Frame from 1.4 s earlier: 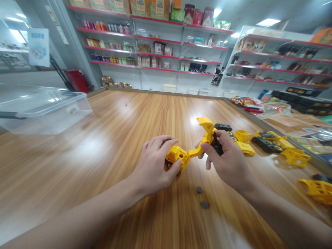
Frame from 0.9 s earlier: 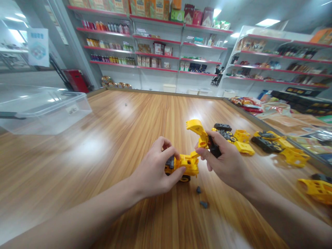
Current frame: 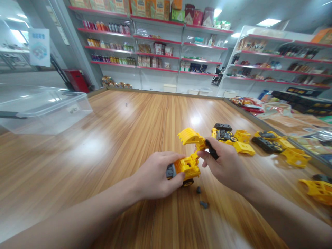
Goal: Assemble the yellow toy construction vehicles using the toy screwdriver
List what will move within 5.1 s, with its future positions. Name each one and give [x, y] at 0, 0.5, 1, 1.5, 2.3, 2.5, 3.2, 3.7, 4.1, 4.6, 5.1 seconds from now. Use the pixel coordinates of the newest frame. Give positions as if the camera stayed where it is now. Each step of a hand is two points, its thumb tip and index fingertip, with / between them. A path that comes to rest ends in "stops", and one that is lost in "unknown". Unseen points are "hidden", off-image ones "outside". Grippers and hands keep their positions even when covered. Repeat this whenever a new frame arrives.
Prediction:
yellow toy excavator truck: [186, 168] [186, 168] [186, 167] [186, 167] [180, 193] [181, 196] [172, 189] [163, 188] [164, 194] [165, 198] [165, 204]
black toy screwdriver: [212, 149] [210, 150] [213, 148] [211, 149] [202, 157] [207, 156] [198, 175] [203, 159] [199, 161] [197, 159] [197, 163]
left hand: [183, 174]/[189, 162] [183, 174]/[189, 160] [184, 175]/[192, 163] [184, 175]/[192, 162] [184, 163]/[186, 161] [188, 168]/[188, 167] [180, 164]/[176, 163] [179, 162]/[178, 168] [180, 169]/[181, 175] [180, 171]/[179, 176] [182, 174]/[181, 177]
right hand: [200, 151]/[202, 153] [199, 152]/[202, 154] [199, 149]/[203, 150] [198, 151]/[201, 150] [194, 157]/[186, 142] [197, 157]/[192, 156] [197, 185]/[195, 184] [188, 165]/[187, 164] [186, 169]/[185, 170] [184, 169]/[184, 172] [184, 173]/[187, 175]

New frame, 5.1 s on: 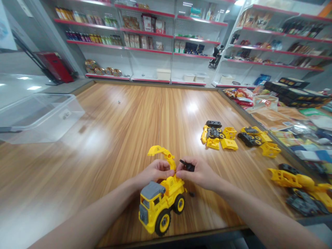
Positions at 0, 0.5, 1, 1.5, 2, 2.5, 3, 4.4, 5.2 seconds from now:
yellow toy excavator truck: [162, 199] [162, 200] [164, 188] [173, 189] [174, 192] stops
gray plastic screw: hidden hidden [174, 163] [178, 164] [177, 167] [177, 168] [178, 169] hidden hidden
left hand: [176, 175]/[175, 175] [176, 175]/[177, 174] [174, 163]/[175, 162] [177, 167]/[177, 162] [177, 171]/[179, 167] stops
right hand: [176, 175]/[179, 175] [177, 176]/[179, 171] [184, 166]/[183, 168] [183, 166]/[184, 166] [182, 168]/[184, 169] [182, 167]/[184, 170] [182, 167]/[185, 172] stops

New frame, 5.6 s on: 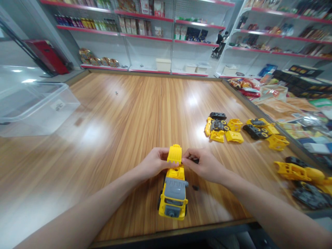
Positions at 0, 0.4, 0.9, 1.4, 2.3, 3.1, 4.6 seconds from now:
yellow toy excavator truck: [174, 187] [175, 182] [174, 185] [175, 189] [174, 188] [165, 192] [152, 194]
black toy screwdriver: [193, 160] [193, 158] [195, 161] [193, 160] [196, 166] [195, 163] [192, 162]
left hand: [181, 166]/[182, 160] [178, 157]/[180, 157] [179, 159]/[180, 162] [176, 160]/[180, 162] [177, 155]/[175, 145] [174, 149]/[175, 151] [183, 168]/[183, 178]
right hand: [183, 160]/[185, 165] [187, 161]/[184, 157] [186, 163]/[188, 165] [184, 162]/[190, 162] [184, 163]/[186, 165] [187, 171]/[186, 169] [180, 169]/[186, 168]

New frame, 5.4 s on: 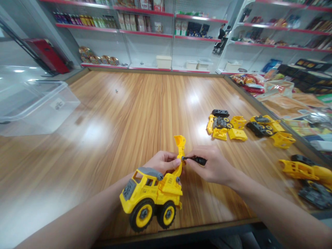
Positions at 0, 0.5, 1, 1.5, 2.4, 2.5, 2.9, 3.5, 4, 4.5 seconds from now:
yellow toy excavator truck: [155, 194] [178, 208] [182, 210] [182, 212] [181, 212] [181, 212] [180, 212] [179, 198] [173, 166] [175, 164]
black toy screwdriver: [197, 160] [196, 159] [195, 157] [196, 159] [196, 160] [196, 160] [196, 161] [197, 157] [197, 167] [194, 162]
left hand: [183, 162]/[185, 167] [184, 162]/[183, 162] [184, 160]/[185, 161] [181, 158]/[184, 159] [183, 162]/[180, 160] [183, 163]/[181, 160] [183, 163]/[180, 160] [180, 157]/[180, 151] [167, 145]/[168, 133] [168, 154]/[184, 156]
right hand: [189, 161]/[188, 163] [188, 160]/[186, 164] [187, 158]/[185, 160] [187, 160]/[187, 160] [188, 162]/[188, 162] [188, 162]/[188, 162] [188, 162]/[185, 162] [189, 160]/[187, 160] [184, 184]/[183, 167] [182, 177]/[182, 159]

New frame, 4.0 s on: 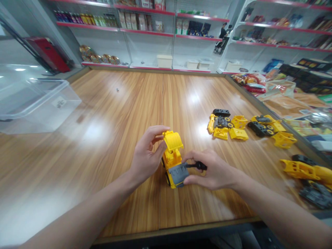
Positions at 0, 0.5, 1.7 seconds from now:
yellow toy excavator truck: [174, 165] [176, 163] [172, 144]
black toy screwdriver: [198, 165] [195, 161] [198, 152]
left hand: [169, 143]/[170, 132] [169, 153]/[185, 155] [173, 161]/[178, 135]
right hand: [186, 182]/[184, 165] [183, 175]/[183, 158] [190, 156]/[186, 146]

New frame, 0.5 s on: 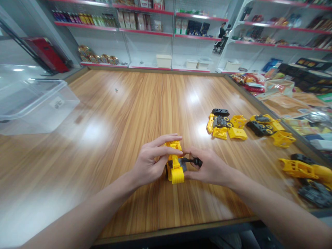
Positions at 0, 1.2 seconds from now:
yellow toy excavator truck: [175, 163] [171, 144]
black toy screwdriver: [194, 161] [198, 152]
left hand: [168, 153]/[184, 155] [172, 161]/[177, 135]
right hand: [183, 176]/[182, 158] [189, 156]/[186, 146]

